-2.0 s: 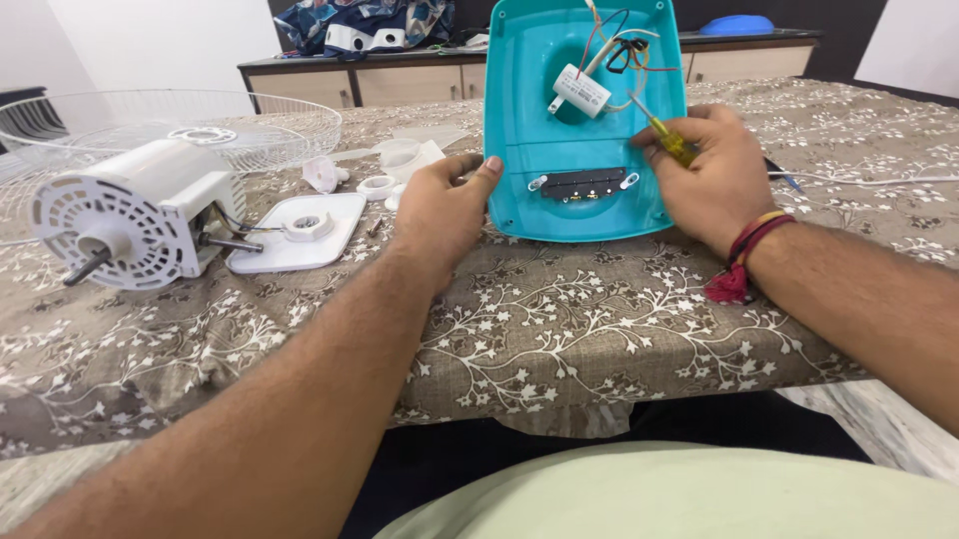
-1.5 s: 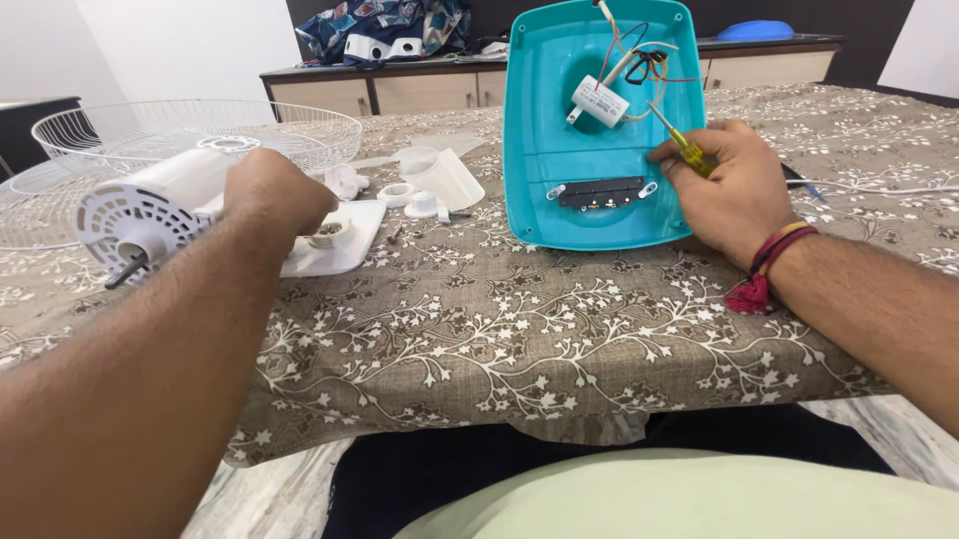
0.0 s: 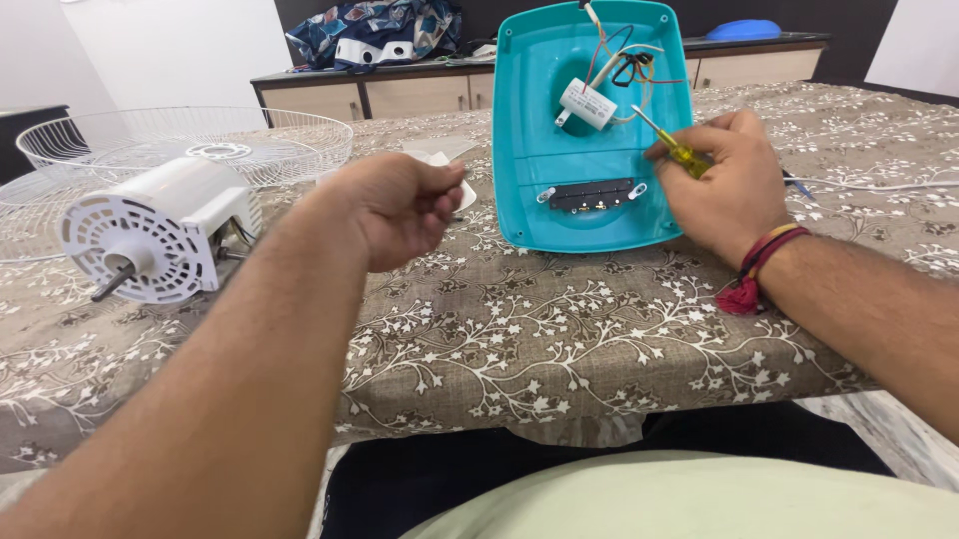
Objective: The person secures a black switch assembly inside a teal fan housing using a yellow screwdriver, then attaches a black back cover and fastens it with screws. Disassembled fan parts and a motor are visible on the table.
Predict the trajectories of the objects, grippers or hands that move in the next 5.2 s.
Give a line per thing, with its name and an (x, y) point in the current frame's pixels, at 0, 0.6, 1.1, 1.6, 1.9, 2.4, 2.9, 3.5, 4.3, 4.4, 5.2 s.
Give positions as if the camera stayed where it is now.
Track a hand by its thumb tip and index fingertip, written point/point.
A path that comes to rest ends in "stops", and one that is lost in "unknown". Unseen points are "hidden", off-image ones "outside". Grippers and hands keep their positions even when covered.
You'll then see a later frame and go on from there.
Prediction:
teal fan housing: (592, 127) (577, 134) (567, 137) stops
yellow screwdriver: (674, 147) (635, 203) (612, 236) (628, 260) stops
small metal screw: hidden (491, 178) (514, 193) (539, 202) (586, 190) (626, 160) (611, 193) (606, 190) stops
left hand: (457, 168)/(461, 179) (481, 177)/(481, 187) (509, 194)/(507, 203) (539, 200)/(535, 209) (591, 174)/(586, 195) (587, 203)/(577, 183) (584, 200)/(588, 175) (583, 203)/(591, 174) (585, 203)/(591, 174) (582, 205)/(590, 176) (584, 205)/(594, 183)
right hand: (660, 162)/(654, 150) (616, 235)/(641, 210) (591, 261)/(641, 239) (623, 249)/(626, 224) (594, 199)/(596, 190) (635, 171)/(635, 162) (619, 199)/(636, 171) (614, 196)/(615, 181) (606, 196)/(611, 190) (607, 197)/(610, 190) (610, 202)/(618, 192)

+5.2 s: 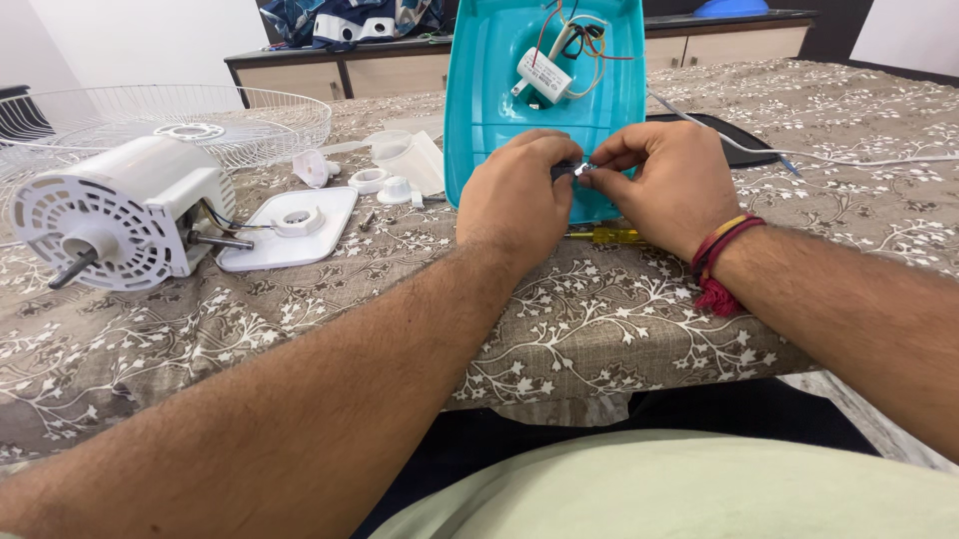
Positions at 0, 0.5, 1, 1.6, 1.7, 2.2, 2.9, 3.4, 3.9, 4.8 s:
yellow screwdriver: (610, 235) (610, 235) (604, 218) (650, 122) (649, 123) (643, 129) (643, 131) (638, 137) (621, 132) (625, 108)
left hand: (565, 179)/(575, 157) (559, 181)/(571, 162) (517, 164)/(521, 148) (453, 152)/(446, 160) (452, 146)/(449, 150) (449, 149)/(449, 154) (448, 149)/(452, 156) (450, 148)/(451, 153) (453, 147)/(452, 150) (452, 139)/(453, 138)
right hand: (592, 177)/(600, 166) (594, 211)/(607, 204) (635, 224)/(627, 213) (647, 99)/(650, 86) (657, 94)/(664, 82) (641, 115)/(649, 104) (641, 115)/(649, 104) (636, 124)/(639, 111) (623, 138)/(580, 104) (632, 103)/(590, 67)

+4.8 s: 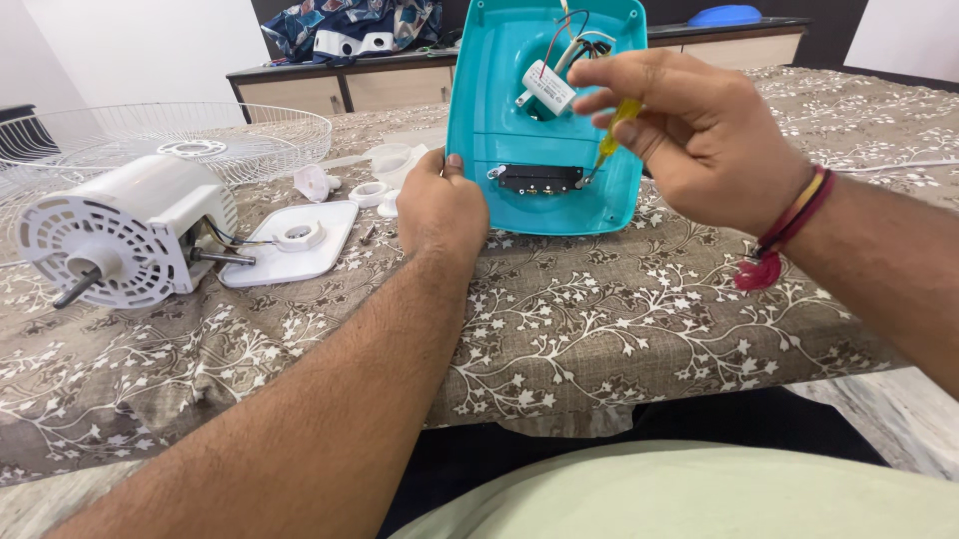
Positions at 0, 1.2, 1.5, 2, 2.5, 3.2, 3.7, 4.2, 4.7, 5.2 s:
yellow screwdriver: (617, 129) (602, 137) (595, 152) (599, 130) (603, 135) (622, 137) (639, 140) (640, 148) (593, 176) (601, 170)
left hand: (450, 156)/(450, 155) (451, 158)/(452, 159) (450, 157)/(453, 159) (453, 156)/(449, 157) (452, 159)/(453, 159) (450, 160)/(449, 161) (451, 162)/(451, 170) (457, 157)/(464, 173) (454, 157)/(461, 163) (457, 158)/(462, 163)
right hand: (625, 123)/(583, 89) (585, 156)/(557, 128) (604, 130)/(561, 123) (596, 143)/(564, 116) (579, 169)/(567, 128) (620, 145)/(594, 107) (640, 156)/(640, 126) (621, 164)/(624, 150) (612, 165)/(637, 146) (614, 157)/(647, 156)

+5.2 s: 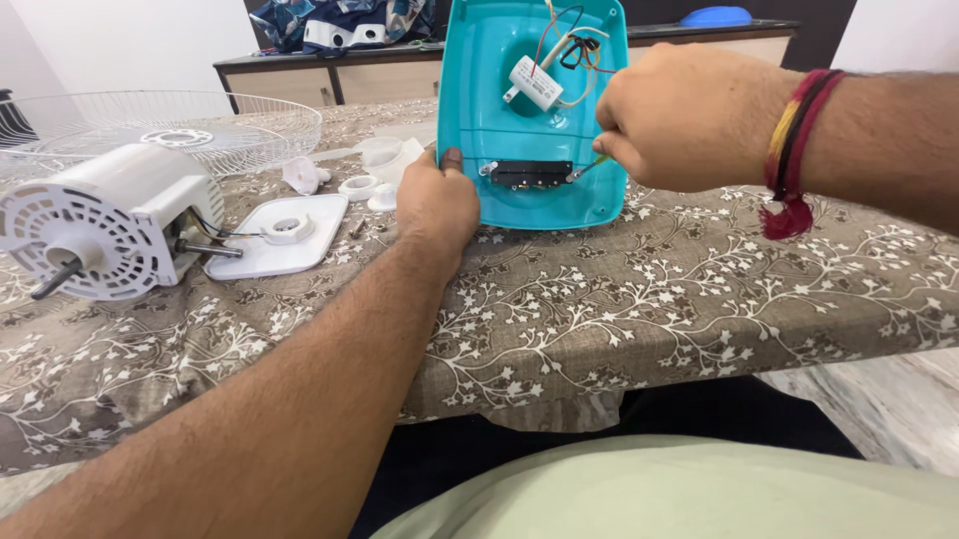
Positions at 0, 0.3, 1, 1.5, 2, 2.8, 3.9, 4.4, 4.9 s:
yellow screwdriver: (595, 162) (618, 153) (628, 147) (596, 159) (613, 147) (617, 145) (597, 161) (599, 163) (590, 167)
right hand: (608, 148)/(641, 148) (623, 161)/(622, 149) (637, 159)/(647, 140) (615, 148)/(638, 152) (635, 147)/(641, 146) (637, 150)/(641, 149) (625, 153)/(626, 156) (616, 162)/(619, 157) (623, 168)/(608, 169)

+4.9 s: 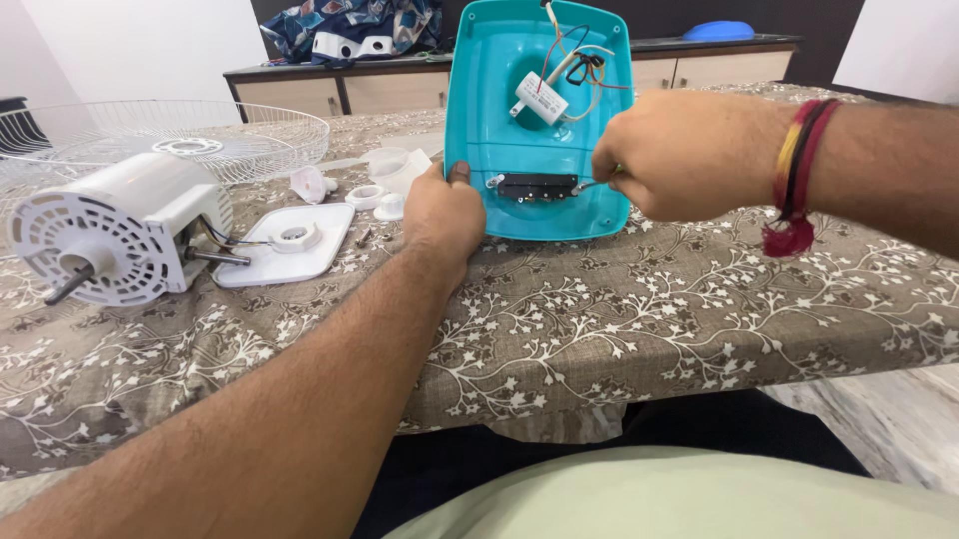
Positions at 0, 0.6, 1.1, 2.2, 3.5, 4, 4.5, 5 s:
yellow screwdriver: (596, 183) (596, 179) (612, 171) (610, 181) (593, 184) (592, 185) (614, 179) (628, 183)
right hand: (629, 184)/(614, 185) (626, 173)/(620, 178) (629, 178)/(610, 176) (629, 186)/(618, 185) (634, 184)/(624, 190) (631, 186)/(632, 202) (622, 181)/(628, 192) (642, 208)/(633, 204)

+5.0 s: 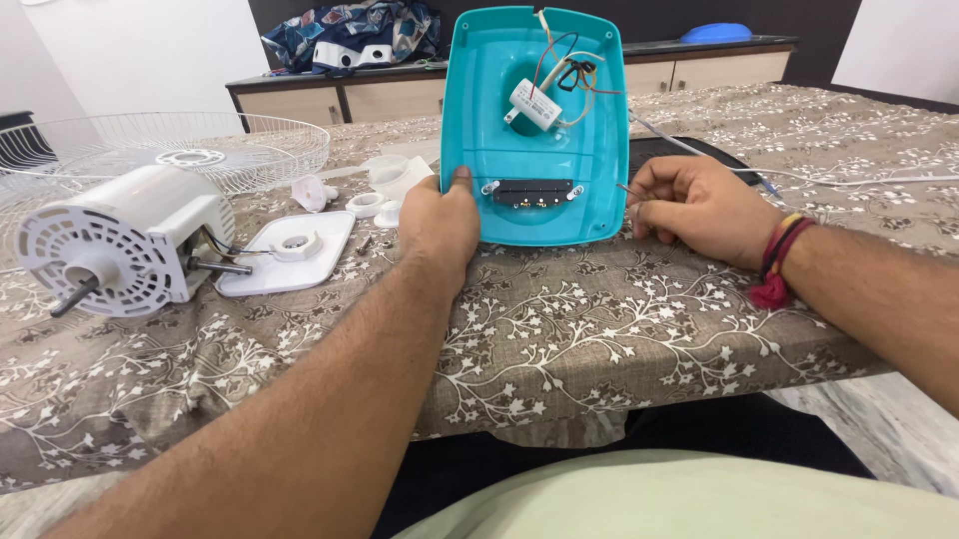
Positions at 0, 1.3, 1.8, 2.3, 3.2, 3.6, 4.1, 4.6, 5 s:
yellow screwdriver: (626, 189) (572, 195) (638, 202) (713, 211) (713, 211) (713, 211) (713, 211) (713, 211) hidden
black back cover: (686, 154) (686, 154) (686, 154) (686, 154) (679, 156) (695, 60) (753, 65) outside (566, 16)
left hand: (463, 172)/(464, 187) (477, 175)/(478, 194) (482, 201)/(473, 192) (478, 191)/(472, 188) (460, 153)/(468, 188) (457, 154)/(469, 187) (475, 150)/(416, 142) (550, 97)/(512, 87) (524, 85)/(517, 83)
right hand: (640, 214)/(631, 210) (548, 216)/(546, 184) (642, 178)/(684, 194) (711, 137)/(717, 138) (723, 147)/(711, 151) (793, 71)/(799, 77) (801, 132)/(796, 131) (726, 91)/(698, 77) (653, 141)/(639, 144)

